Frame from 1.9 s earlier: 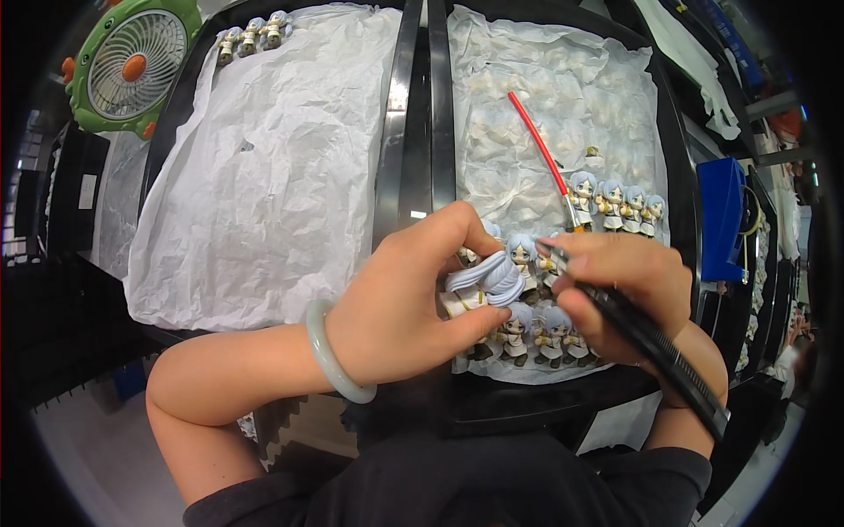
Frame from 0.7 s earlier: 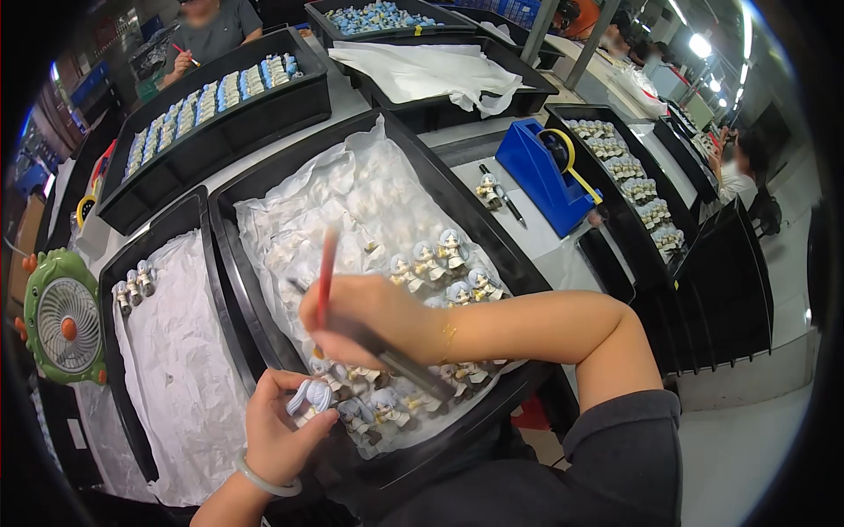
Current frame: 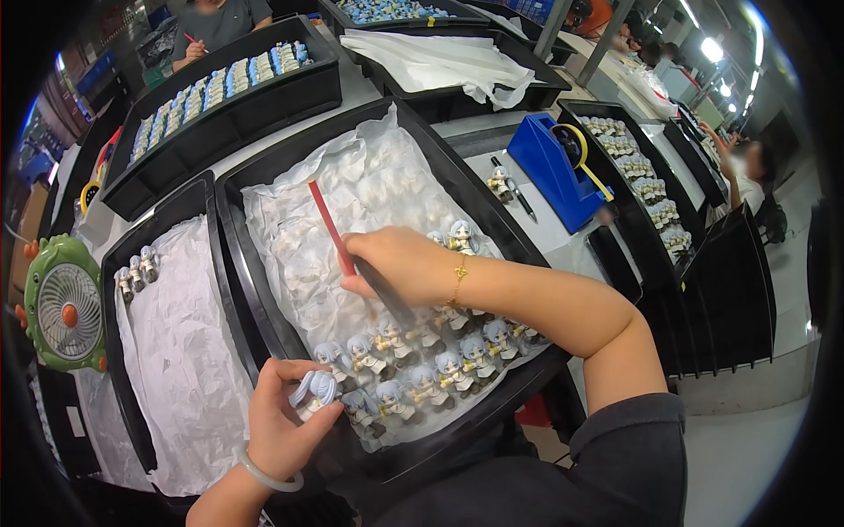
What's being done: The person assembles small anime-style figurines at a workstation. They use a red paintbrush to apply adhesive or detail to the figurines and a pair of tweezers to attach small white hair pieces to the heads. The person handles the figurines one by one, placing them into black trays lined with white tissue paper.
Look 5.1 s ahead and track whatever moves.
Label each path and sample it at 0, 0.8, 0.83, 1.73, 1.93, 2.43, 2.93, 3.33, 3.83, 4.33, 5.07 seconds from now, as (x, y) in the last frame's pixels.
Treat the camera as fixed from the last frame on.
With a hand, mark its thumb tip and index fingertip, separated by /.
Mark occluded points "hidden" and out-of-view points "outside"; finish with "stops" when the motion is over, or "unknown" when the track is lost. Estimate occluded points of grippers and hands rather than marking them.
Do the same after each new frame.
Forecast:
blue-haired anime figurine: (313, 394) (329, 392) (330, 392) (334, 398) (333, 398) (333, 398) (330, 395) (331, 398) (329, 404) stops
red paintbrush: (338, 244) (333, 264) stops
black craft knife: (384, 290) (419, 358) (409, 365) (396, 411) (395, 412) (392, 413) (401, 346) (341, 347) (361, 338) (379, 329) (368, 334)
left hand: (336, 410)/(308, 377) (348, 406)/(322, 368) (349, 407)/(325, 368) (349, 408)/(327, 372) (349, 407)/(327, 371) (350, 411)/(327, 372) (350, 413)/(331, 367) (351, 416)/(330, 369) (350, 418)/(329, 382) stops
right hand: (347, 283)/(355, 263) (355, 386)/(349, 362) (354, 390)/(348, 366) (351, 403)/(351, 387) (353, 409)/(350, 393) (351, 408)/(348, 391) (362, 370)/(342, 343) (354, 328)/(314, 304) (369, 361)/(336, 348) (378, 358)/(343, 352) (368, 370)/(344, 353)

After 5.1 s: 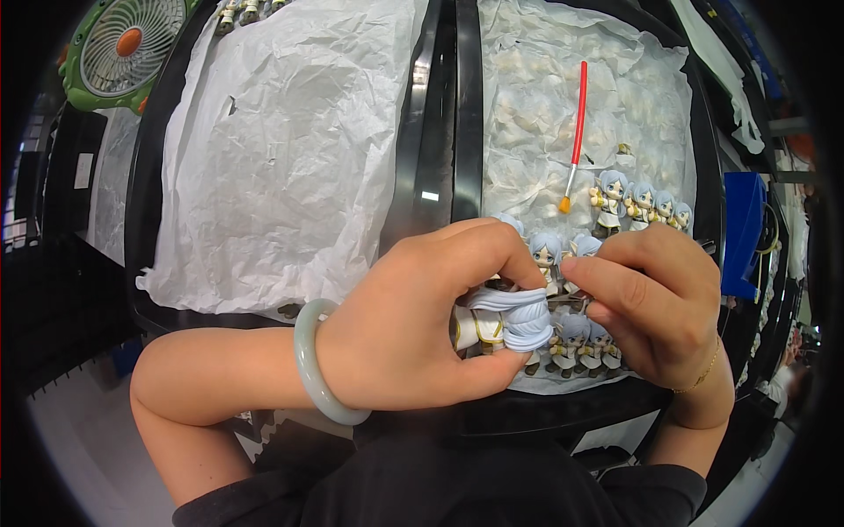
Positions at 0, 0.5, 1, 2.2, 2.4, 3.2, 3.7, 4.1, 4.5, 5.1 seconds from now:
black craft knife: (633, 274) (630, 277) (631, 279) (623, 281) (623, 282) (625, 284) (623, 284) (621, 276) (625, 281) (616, 281)
right hand: (588, 309)/(579, 268) (583, 317)/(573, 277) (583, 320)/(573, 280) (576, 305)/(571, 270) (576, 306)/(572, 273) (571, 311)/(581, 279) (573, 311)/(570, 286) (568, 307)/(574, 281) (568, 311)/(579, 281) (558, 306)/(558, 290)

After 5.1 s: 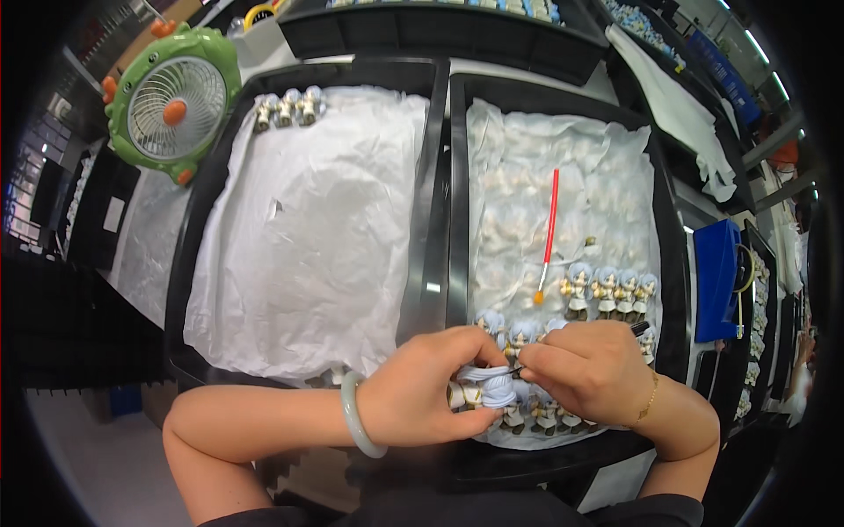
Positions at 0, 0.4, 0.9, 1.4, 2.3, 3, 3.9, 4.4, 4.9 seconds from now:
blue-haired anime figurine: (483, 390) (466, 374) (462, 369) (463, 371) (468, 374) (484, 375) (489, 375) (489, 378) (489, 385)
red paintbrush: (550, 237) (550, 237) (550, 237) (550, 237) (572, 222) (634, 360) (542, 260) stops
black craft knife: (578, 350) (598, 290) (582, 273) (596, 260) (613, 255) (644, 382) (588, 345) (584, 344) (575, 356)
left hand: (492, 412)/(494, 369) (484, 399)/(484, 356) (477, 394)/(478, 350) (478, 394)/(479, 350) (481, 398)/(484, 354) (493, 400)/(496, 354) (496, 404)/(508, 355) (497, 408)/(504, 358) (498, 413)/(503, 363)
right hand: (532, 374)/(532, 362) (537, 288)/(549, 272) (530, 279)/(544, 268) (546, 260)/(556, 248) (562, 246)/(570, 234) (591, 365)/(579, 359) (545, 359)/(557, 345) (535, 361)/(554, 354) (532, 372)/(545, 362)

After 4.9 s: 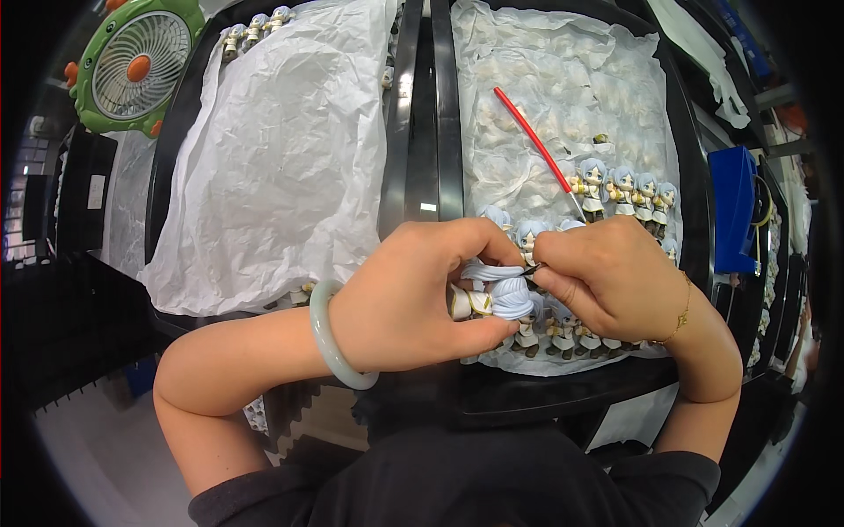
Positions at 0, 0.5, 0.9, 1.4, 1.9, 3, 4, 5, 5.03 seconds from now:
blue-haired anime figurine: (491, 296) (491, 295) (490, 297) (495, 292) (496, 294) (493, 293) (462, 290) (373, 160) (393, 184)
black craft knife: (593, 262) (604, 243) (604, 255) (615, 246) (614, 249) (614, 255) (623, 202) (606, 181) (606, 181)
left hand: (503, 332)/(507, 269) (503, 333)/(509, 270) (503, 332)/(507, 271) (507, 319)/(509, 266) (507, 320)/(508, 266) (499, 317)/(503, 259) (465, 326)/(469, 250) (368, 174)/(366, 106) (389, 212)/(395, 132)
right hand: (543, 282)/(557, 269) (550, 274)/(574, 264) (548, 280)/(565, 271) (567, 267)/(569, 244) (573, 286)/(553, 250) (568, 287)/(543, 244) (562, 187)/(574, 185) (560, 177)/(557, 160) (563, 174)/(557, 154)

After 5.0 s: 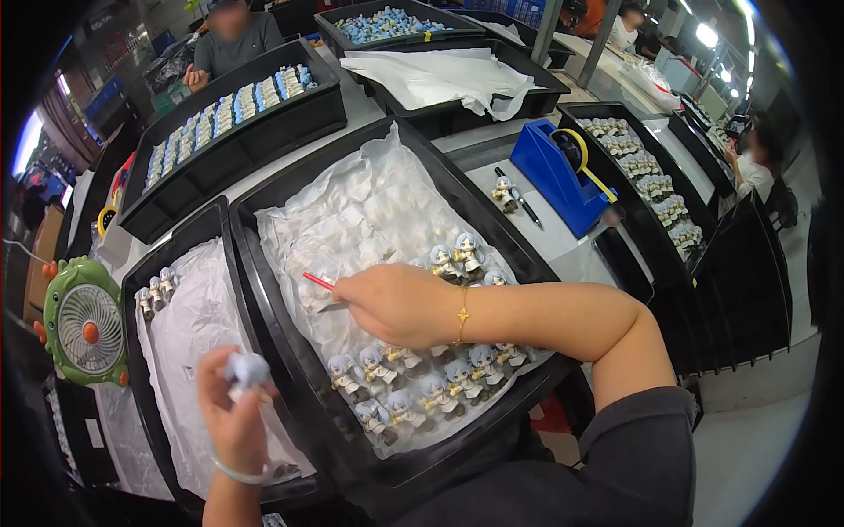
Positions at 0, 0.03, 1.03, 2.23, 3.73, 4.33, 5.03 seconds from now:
blue-haired anime figurine: (245, 375) (260, 383) (310, 388) (307, 385) (318, 391) stops
black craft knife: (389, 291) (388, 292) (377, 312) (378, 305) (386, 340) (383, 339) (387, 345)
left hand: (245, 384)/(229, 349) (263, 397)/(248, 356) (324, 410)/(299, 362) (328, 410)/(303, 358) (344, 417)/(311, 372) stops
right hand: (354, 316)/(349, 305) (354, 313)/(346, 302) (348, 337)/(335, 322) (356, 333)/(336, 319) (383, 366)/(352, 358) (379, 359)/(349, 353) (379, 365)/(344, 354)

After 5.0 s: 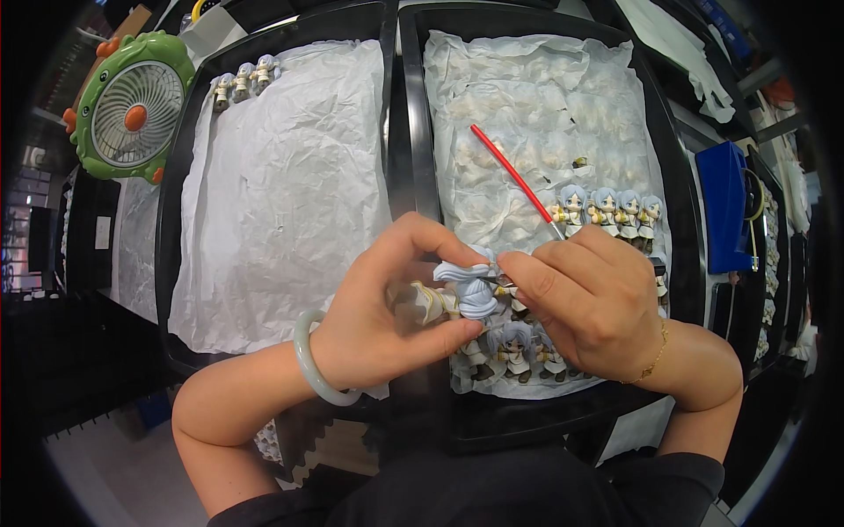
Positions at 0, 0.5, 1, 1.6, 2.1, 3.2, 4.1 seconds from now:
blue-haired anime figurine: (456, 294) (431, 280) (427, 286) (455, 282) (461, 290) (463, 306) (460, 303)
red paintbrush: (525, 186) (525, 186) (519, 191) (659, 173) (645, 258) (497, 157) (497, 157)
black craft knife: (575, 275) (591, 225) (584, 206) (643, 206) (620, 291) (571, 283) (577, 275)
left hand: (472, 334)/(460, 262) (452, 315)/(422, 242) (448, 318)/(429, 245) (469, 310)/(465, 252) (484, 317)/(477, 261) (473, 329)/(472, 278) (474, 326)/(462, 274)
right hand: (539, 289)/(517, 257) (529, 246)/(531, 213) (529, 217)/(545, 209) (601, 205)/(594, 196) (572, 248)/(569, 240) (531, 300)/(527, 259) (538, 295)/(533, 249)

